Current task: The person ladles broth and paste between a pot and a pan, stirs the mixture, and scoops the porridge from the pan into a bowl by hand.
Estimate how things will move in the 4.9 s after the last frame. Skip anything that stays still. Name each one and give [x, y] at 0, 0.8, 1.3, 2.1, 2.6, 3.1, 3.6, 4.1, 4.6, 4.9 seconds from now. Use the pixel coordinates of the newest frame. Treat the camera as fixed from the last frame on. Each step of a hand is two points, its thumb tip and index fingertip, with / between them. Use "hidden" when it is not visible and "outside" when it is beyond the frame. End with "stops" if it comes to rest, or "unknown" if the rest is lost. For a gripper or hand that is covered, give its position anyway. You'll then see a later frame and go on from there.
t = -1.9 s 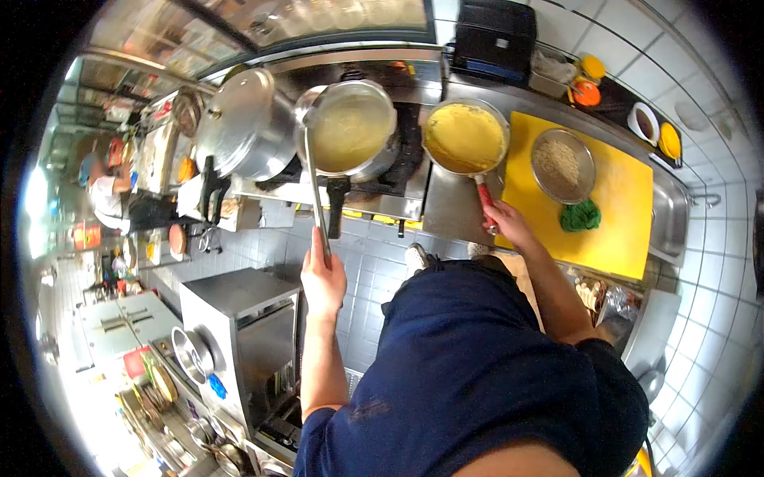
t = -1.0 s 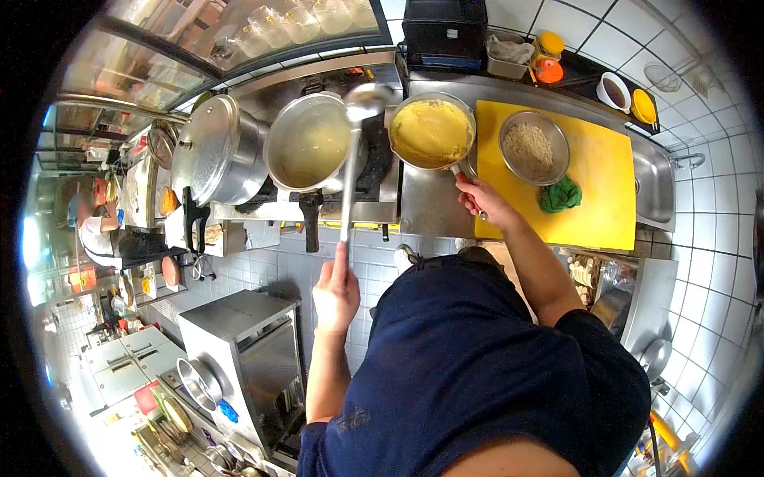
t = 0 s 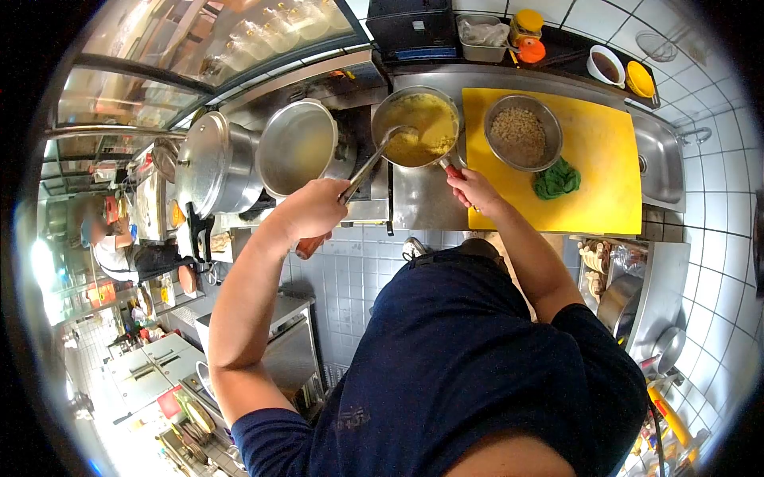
metal ladle with wooden handle: [363, 174] [391, 191] [382, 197] [288, 208] [280, 219] [281, 221] [279, 216] [376, 196] [371, 196] [313, 200]
left hand: [346, 211]/[352, 198] [366, 219]/[375, 206] [363, 234]/[372, 218] [280, 268]/[289, 240] [278, 259]/[281, 244] [281, 264]/[286, 245] [283, 273]/[285, 245] [378, 243]/[374, 217] [356, 248]/[364, 225] [309, 268]/[312, 237]
right hand: [448, 179]/[452, 185] [449, 179]/[452, 184] [452, 182]/[454, 187] [459, 185]/[461, 192] stops

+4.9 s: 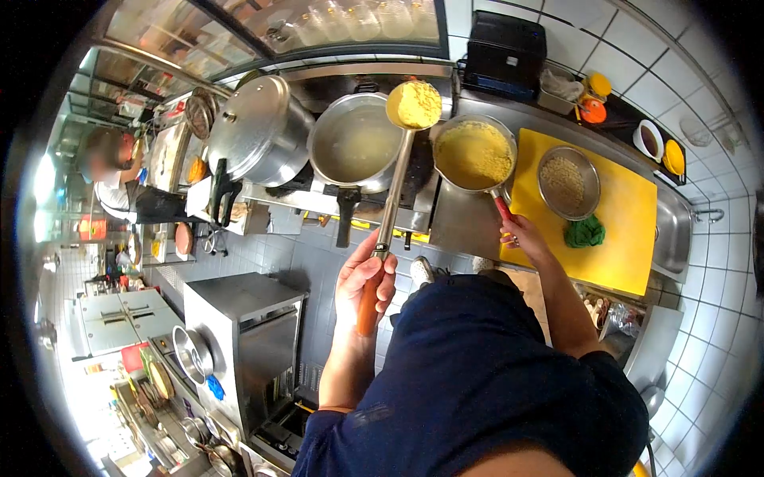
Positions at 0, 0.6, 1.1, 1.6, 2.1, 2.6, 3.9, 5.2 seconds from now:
metal ladle with wooden handle: [395, 193] [356, 196] [335, 205] [345, 202] [337, 198] [340, 202] [342, 195] [337, 197]
left hand: [375, 260]/[381, 230] [340, 261]/[344, 233] [335, 246]/[331, 228] [356, 247]/[340, 218] [343, 239]/[336, 219] [349, 240]/[340, 220] [325, 235]/[334, 218] [346, 253]/[336, 226]
right hand: [507, 221]/[504, 223] [505, 219]/[501, 221] [508, 218]/[505, 221] [506, 217]/[504, 221] [508, 219]/[506, 222] [507, 219]/[504, 221] [506, 213]/[503, 215] [498, 187]/[497, 200]

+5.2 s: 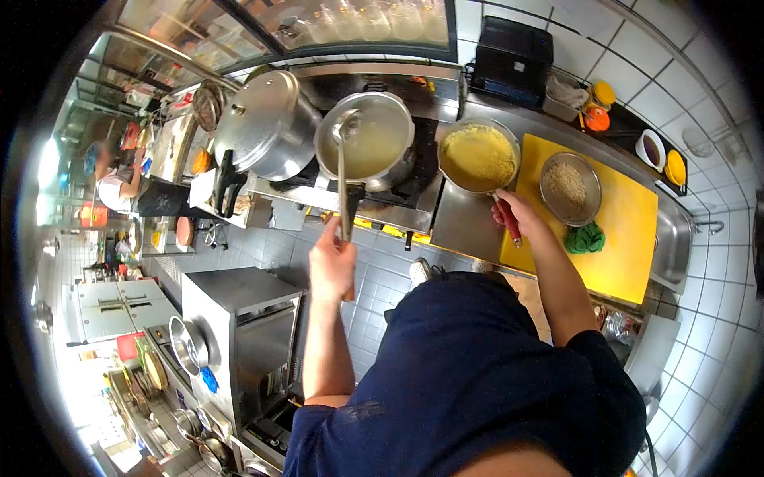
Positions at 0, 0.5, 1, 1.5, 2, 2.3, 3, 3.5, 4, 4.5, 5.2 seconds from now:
metal ladle with wooden handle: [343, 191] [355, 201] [355, 208] [358, 199] [356, 199] [353, 199] [350, 202] [357, 194] [351, 194] [346, 181] [333, 193]
saucepan with red handle: [479, 159] [470, 163] [468, 164] [473, 158] [465, 141] [416, 135] [402, 206] [466, 199] [464, 208] [475, 212] [481, 209]
left hand: [348, 247]/[339, 220] [376, 265]/[361, 239] [377, 268]/[362, 242] [377, 263]/[364, 239] [374, 263]/[358, 235] [371, 262]/[358, 233] [369, 262]/[356, 236] [369, 259]/[356, 231] [364, 255]/[353, 229] [349, 210]/[352, 199] [314, 221]/[327, 206]
right hand: [500, 190]/[499, 203] [498, 190]/[495, 202] [499, 192]/[495, 204] [492, 181]/[494, 194] [518, 170]/[523, 186] [536, 156]/[546, 171] [523, 214]/[529, 240] [520, 233]/[523, 251] [508, 240]/[508, 257] [509, 246]/[508, 262] [511, 247]/[509, 267]

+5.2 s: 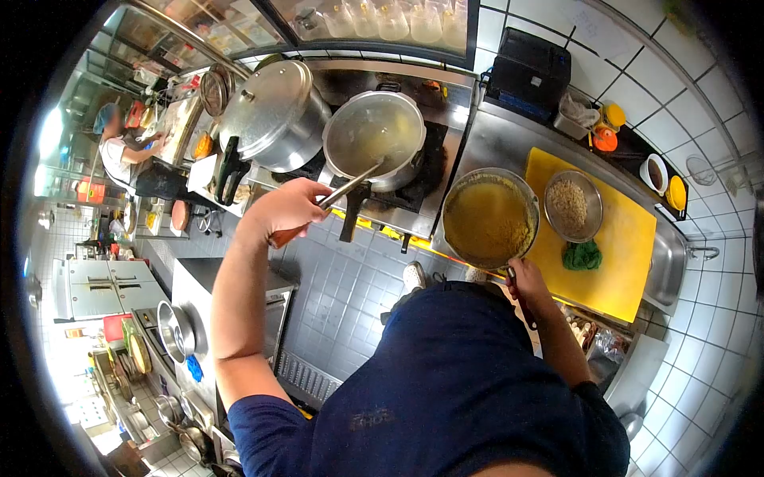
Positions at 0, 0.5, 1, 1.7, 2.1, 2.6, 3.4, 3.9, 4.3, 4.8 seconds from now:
metal ladle with wooden handle: [343, 191] [332, 169] [373, 169] [329, 166] [347, 171] [364, 184] [340, 192] [349, 180] [347, 161] [339, 160]
saucepan with red handle: [491, 219] [508, 218] [608, 230] [640, 244] [632, 242] stops
left hand: [321, 217]/[335, 203] [317, 192]/[327, 185] [353, 199]/[369, 183] [311, 190]/[316, 184] [340, 199]/[344, 196] [346, 203]/[353, 193] [333, 241]/[333, 217] [345, 246]/[335, 216] [317, 206]/[328, 180] [311, 189]/[321, 168]
right hand: [513, 259]/[510, 278] [529, 267]/[527, 278] [610, 279]/[601, 290] [635, 266]/[627, 273] [626, 262]/[618, 266] [644, 266]/[643, 279] [620, 249]/[642, 249] [619, 259]/[640, 259] [621, 262]/[642, 263] unknown

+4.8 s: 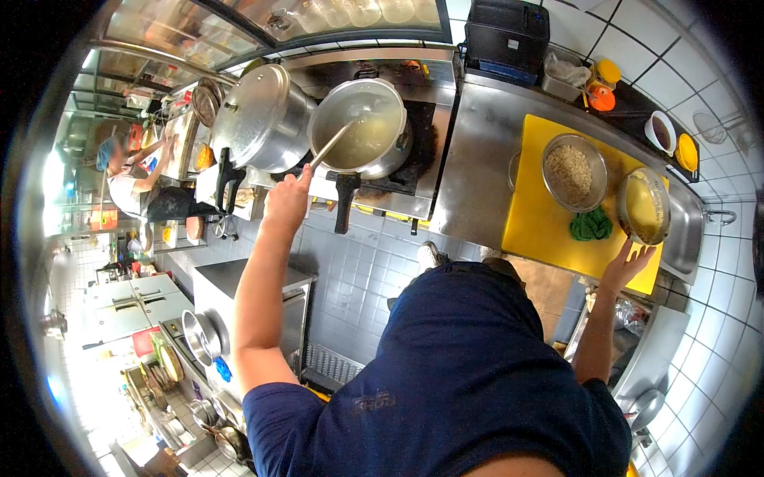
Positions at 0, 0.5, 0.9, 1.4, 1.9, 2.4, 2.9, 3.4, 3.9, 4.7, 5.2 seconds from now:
metal ladle with wooden handle: [320, 156] [307, 170] [325, 174] [339, 151] [328, 164] [340, 178] [333, 158] [339, 163] [343, 178] [317, 164] [341, 166]
left hand: [297, 189]/[304, 167] [275, 196]/[285, 185] [277, 201]/[303, 179] [312, 184]/[324, 164] [300, 206]/[307, 188] [316, 212]/[328, 190] [321, 198]/[318, 181] [329, 203]/[325, 190] [318, 213]/[329, 191] [294, 198]/[299, 178] [320, 209]/[323, 206]

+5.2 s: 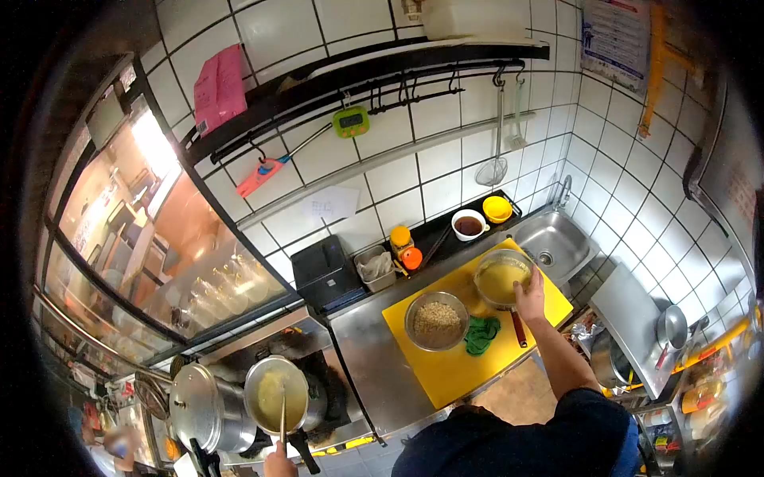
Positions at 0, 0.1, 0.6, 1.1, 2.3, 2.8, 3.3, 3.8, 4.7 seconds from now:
left hand: [285, 459]/[287, 457] [285, 461]/[285, 455] [277, 474]/[274, 455] [288, 459]/[280, 437] outside/[387, 472] outside outside [506, 384]/[490, 381] [525, 336]/[518, 338]
right hand: [518, 284]/[536, 264] [519, 279]/[538, 260] [522, 279]/[542, 260] [529, 307]/[546, 292] [538, 313]/[546, 300] [540, 335]/[545, 316] [539, 342]/[543, 317] [557, 325]/[551, 312] [505, 205]/[504, 201]

